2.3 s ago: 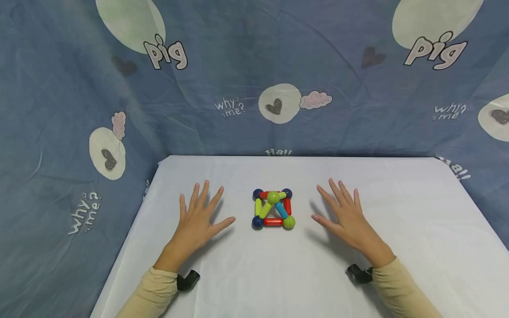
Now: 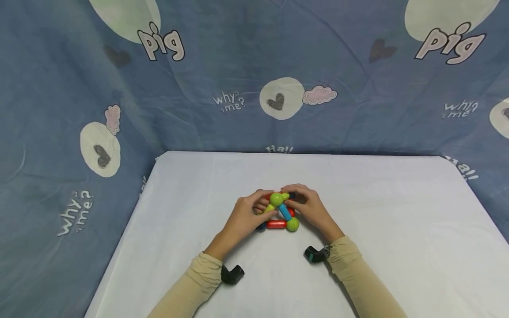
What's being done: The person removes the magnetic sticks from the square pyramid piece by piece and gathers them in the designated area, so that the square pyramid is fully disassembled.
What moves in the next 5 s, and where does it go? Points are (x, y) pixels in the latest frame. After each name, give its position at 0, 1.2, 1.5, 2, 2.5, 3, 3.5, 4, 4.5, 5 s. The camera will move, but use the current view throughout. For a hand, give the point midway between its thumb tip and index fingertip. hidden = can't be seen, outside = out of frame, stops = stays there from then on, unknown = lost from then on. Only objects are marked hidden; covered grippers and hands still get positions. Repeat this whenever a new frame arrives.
green magnetic ball: (276, 200) (278, 202) (280, 204) (279, 204) (279, 204) (278, 205) (278, 204) (289, 193) (301, 184) (305, 176)
right hand: (275, 196) (278, 192) (279, 190) (283, 190) (269, 206) (269, 206) (270, 203) (281, 193) (292, 183) (298, 175)

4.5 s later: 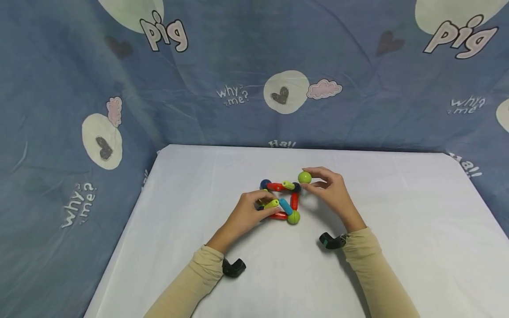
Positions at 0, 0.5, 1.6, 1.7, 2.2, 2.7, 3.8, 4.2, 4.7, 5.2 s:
green magnetic ball: (305, 178) (308, 171) (294, 168) stops
yellow-green magnetic stick: (271, 205) (272, 204) (272, 205) (272, 205) (272, 206) (272, 205) (272, 207) (272, 208) (263, 205) (257, 200)
left hand: (272, 205) (272, 205) (272, 207) (272, 207) (272, 207) (272, 206) (265, 211) (264, 213) (258, 212) (255, 208)
right hand: (295, 178) (301, 170) (287, 167) (287, 167) (287, 167) (286, 167) (279, 211) stops

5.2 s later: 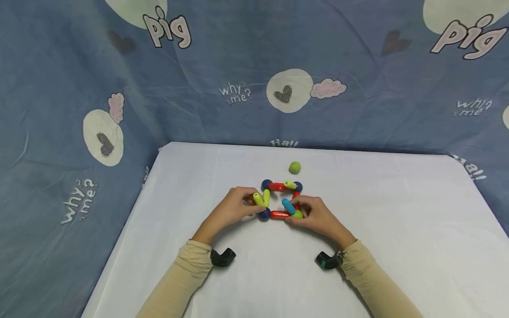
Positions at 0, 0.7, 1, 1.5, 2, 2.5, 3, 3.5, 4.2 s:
yellow-green magnetic stick: (258, 200) (255, 186) (244, 186) (230, 179) stops
left hand: (256, 207) (249, 193) (239, 189) (224, 179) (225, 178) (226, 178) (256, 184) (266, 191) (264, 186)

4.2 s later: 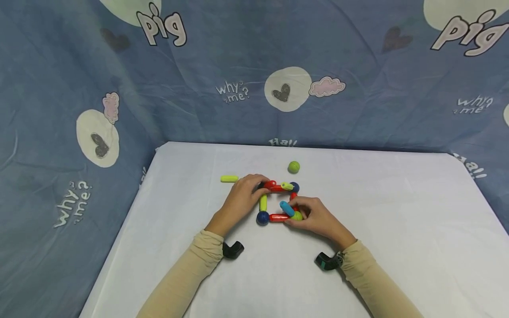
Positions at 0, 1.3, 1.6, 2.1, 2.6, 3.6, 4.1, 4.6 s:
red magnetic stick: (270, 185) (268, 181) (265, 178) (267, 181) (267, 182) (242, 169) (212, 174) (203, 178)
left hand: (263, 186) (261, 184) (259, 182) (260, 183) (259, 185) (237, 171) (206, 175) (195, 178)

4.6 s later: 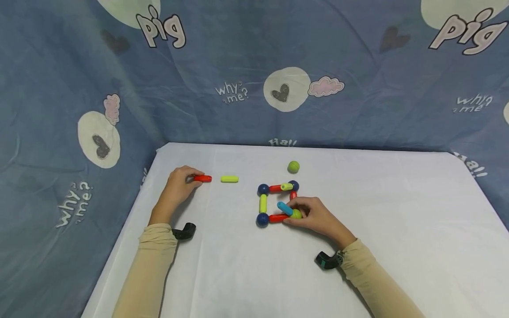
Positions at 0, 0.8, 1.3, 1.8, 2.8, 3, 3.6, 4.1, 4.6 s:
light blue magnetic stick: (285, 208) (285, 208) (285, 208) (285, 208) (284, 208) (284, 209) (268, 191) (270, 195) (260, 187)
left hand: (195, 179) (196, 177) (208, 172) (263, 197) (280, 211) (279, 210) (265, 194) (264, 196) (257, 187)

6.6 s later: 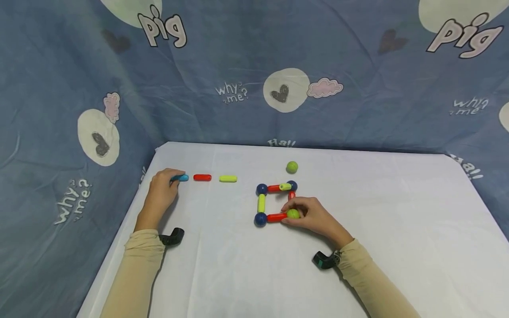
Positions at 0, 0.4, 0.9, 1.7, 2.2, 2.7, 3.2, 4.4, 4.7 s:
left hand: (174, 177) (175, 176) (183, 171) (279, 187) (281, 188) (282, 192) (283, 193) (278, 194) (278, 194)
right hand: (275, 216) (275, 216) (275, 216) (274, 216) (275, 214) (289, 190) (287, 192) stops

